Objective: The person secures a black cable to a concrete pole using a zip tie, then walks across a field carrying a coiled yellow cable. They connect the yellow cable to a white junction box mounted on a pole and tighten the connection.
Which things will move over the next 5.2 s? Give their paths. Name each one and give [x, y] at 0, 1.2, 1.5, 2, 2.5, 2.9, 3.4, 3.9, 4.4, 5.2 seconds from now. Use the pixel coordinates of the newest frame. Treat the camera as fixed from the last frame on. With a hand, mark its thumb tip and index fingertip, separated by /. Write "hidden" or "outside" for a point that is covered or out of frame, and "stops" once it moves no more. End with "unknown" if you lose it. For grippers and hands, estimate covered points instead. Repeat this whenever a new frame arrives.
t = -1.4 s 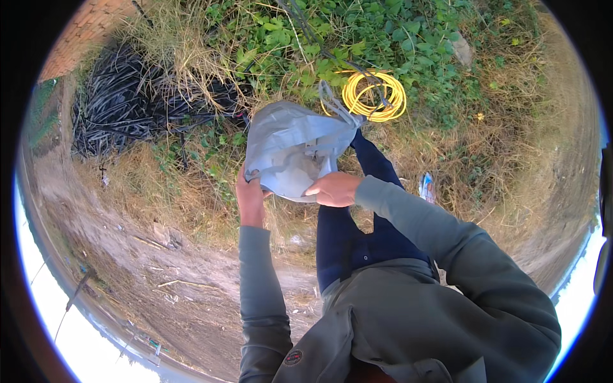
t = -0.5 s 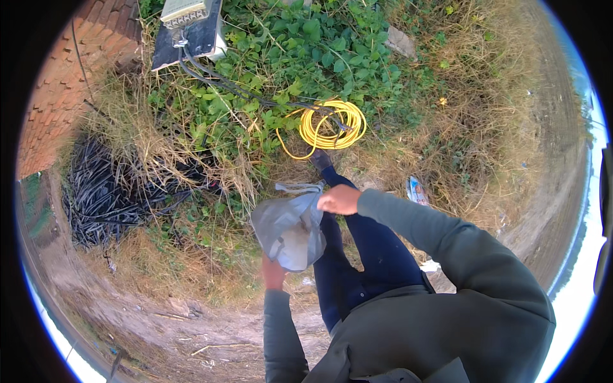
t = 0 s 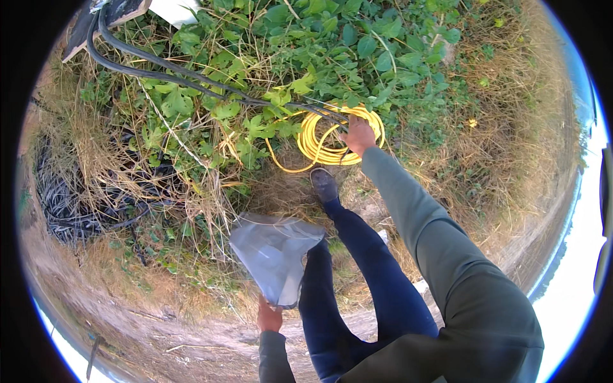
grey plastic bag: [273, 257] [288, 253] stops
black meter cable with bare ends: [225, 87] [403, 149] [395, 107] [402, 102] [490, 92] hidden hidden hidden hidden hidden
black meter cable with taped joint: [206, 91] [329, 201] [336, 290] [228, 225] [216, 153] [196, 187] [196, 187] hidden hidden hidden
left hand: [280, 308]/[260, 293] [392, 295]/[399, 286] [352, 335]/[361, 328] [274, 324]/[277, 314] [232, 291]/[230, 285] [175, 290]/[170, 276] unknown
right hand: [342, 137]/[353, 121] [462, 223]/[445, 221] [484, 177]/[467, 165] [522, 195]/[516, 163] [588, 213]/[588, 183] unknown

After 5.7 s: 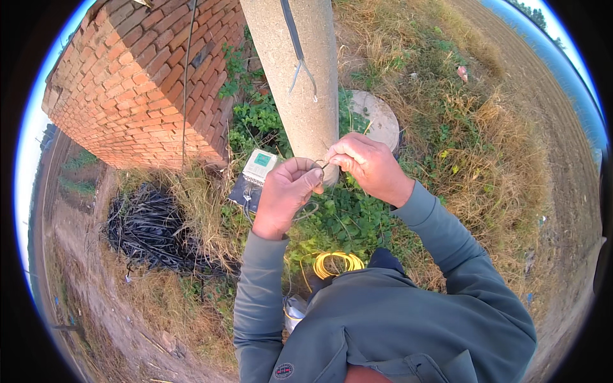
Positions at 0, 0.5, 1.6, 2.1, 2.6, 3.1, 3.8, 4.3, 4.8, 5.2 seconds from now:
black meter cable with bare ends: [314, 205] [313, 185] [323, 145] [321, 146] [309, 143] [307, 137] [312, 136] [320, 140] [314, 140] [329, 178]
left hand: [318, 172]/[319, 169] [310, 133]/[308, 131] [321, 107]/[320, 102] [316, 115]/[318, 113] [296, 120]/[304, 120] [311, 129]/[305, 126] [307, 131]/[302, 130] [311, 131]/[301, 128] [308, 132]/[303, 130] [304, 132]/[301, 129]
right hand: [337, 158]/[334, 155] [331, 126]/[331, 130] [334, 109]/[337, 104] [330, 117]/[331, 114] [316, 116]/[316, 111] [312, 119]/[314, 113] [304, 91]/[310, 122] [323, 119]/[320, 118] [313, 126]/[316, 114] [311, 115]/[307, 118]

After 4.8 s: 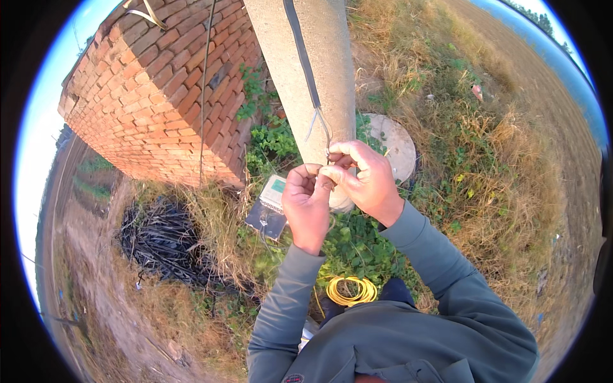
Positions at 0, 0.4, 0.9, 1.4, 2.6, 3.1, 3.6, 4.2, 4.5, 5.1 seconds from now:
black meter cable with bare ends: [330, 182] [345, 220] [319, 190] [323, 212] [325, 202] [330, 214] [328, 218] [331, 220] [331, 217] [327, 213]
left hand: [325, 173]/[320, 170] [321, 172]/[318, 169] [303, 155]/[309, 157] [301, 153]/[299, 153] [297, 146]/[295, 141] [310, 152]/[303, 142] [301, 142]/[297, 137] [311, 145]/[315, 148] [308, 148]/[303, 145] [311, 146]/[304, 146]
right hand: [330, 169]/[333, 156] [328, 157]/[324, 159] [333, 142]/[324, 146] [310, 145]/[304, 144] [312, 147]/[306, 145] [320, 167]/[308, 149] [310, 172]/[302, 153] [315, 173]/[309, 156] stops

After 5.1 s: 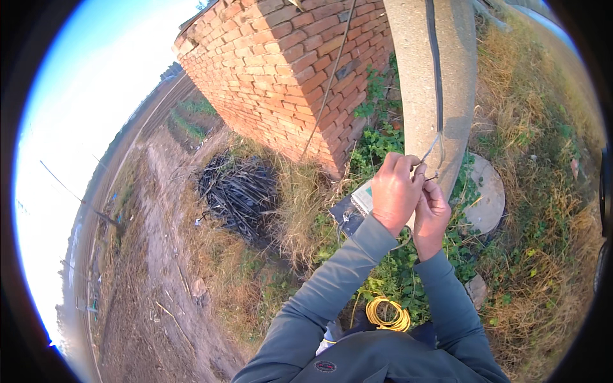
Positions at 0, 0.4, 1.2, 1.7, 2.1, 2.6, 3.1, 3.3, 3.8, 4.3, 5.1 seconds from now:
black meter cable with bare ends: [410, 232] [427, 180] [391, 224] [409, 239] [419, 227] [422, 228] [427, 229] [431, 224] [435, 219] [429, 217] [429, 216]
left hand: [419, 166]/[414, 164] [423, 167]/[420, 162] [430, 173]/[430, 176] [418, 165]/[419, 168] [418, 164]/[420, 165] [420, 173]/[421, 166] [416, 169]/[419, 164] [410, 148]/[421, 160] [417, 159]/[415, 165] [416, 148]/[419, 151] [423, 146]/[423, 150]
right hand: [416, 188]/[416, 177] [420, 186]/[418, 177] [424, 190]/[424, 183] [416, 192]/[418, 180] [431, 184]/[435, 179] [442, 180]/[448, 173] [437, 178]/[443, 172] [438, 165]/[434, 158] [435, 171]/[437, 164] [428, 160]/[431, 156] [433, 159]/[434, 157]

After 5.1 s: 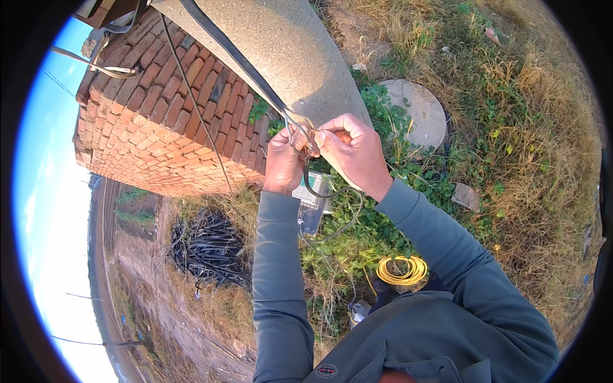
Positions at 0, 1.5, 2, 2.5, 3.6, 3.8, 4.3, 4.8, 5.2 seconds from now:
black meter cable with bare ends: [356, 193] [355, 198] [353, 197] [356, 198] [357, 202] [342, 199] [343, 197] [343, 199] [340, 193]
left hand: [305, 128]/[309, 130] [307, 144]/[307, 138] [313, 145]/[313, 135] [316, 141]/[313, 130] [323, 143]/[319, 142] [332, 134]/[332, 132] [296, 181]/[297, 166] [276, 255]/[280, 240] [271, 271]/[274, 256]
right hand: [323, 134]/[323, 132] [320, 149]/[311, 138] [324, 148]/[322, 140] [326, 141]/[328, 126] [327, 143]/[328, 136] [337, 128]/[336, 123] [345, 122]/[345, 123] [347, 122]/[350, 125] [322, 128]/[321, 129]

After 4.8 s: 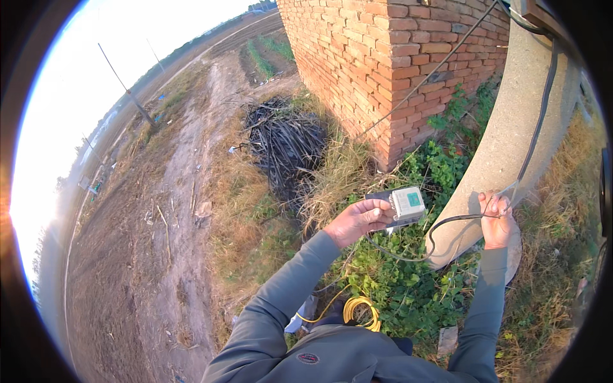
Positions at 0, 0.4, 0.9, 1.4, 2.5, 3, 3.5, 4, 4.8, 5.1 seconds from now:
coiled yellow cable: [361, 314] [361, 314] [361, 314] [361, 314] [361, 314] [361, 314] [361, 314] [362, 317] [349, 323] [324, 335]
black meter cable with bare ends: [431, 239] [430, 234] [433, 238] [434, 243] [411, 256] stops
left hand: [375, 212]/[385, 208] [356, 215]/[365, 209] [430, 200]/[435, 191] [492, 203]/[492, 194] [354, 236]/[359, 232] [304, 297]/[307, 297] [294, 341]/[298, 342] [283, 364]/[286, 366] [284, 364]/[287, 366] [294, 361]/[299, 357]
right hand: [507, 212]/[503, 216] [491, 196]/[488, 194] [494, 202]/[496, 197] [497, 197]/[501, 198] [487, 275]/[492, 269] [378, 351]/[384, 349] [364, 345]/[369, 341] [372, 324]/[384, 320] [351, 333]/[358, 326] [325, 352]/[333, 340]

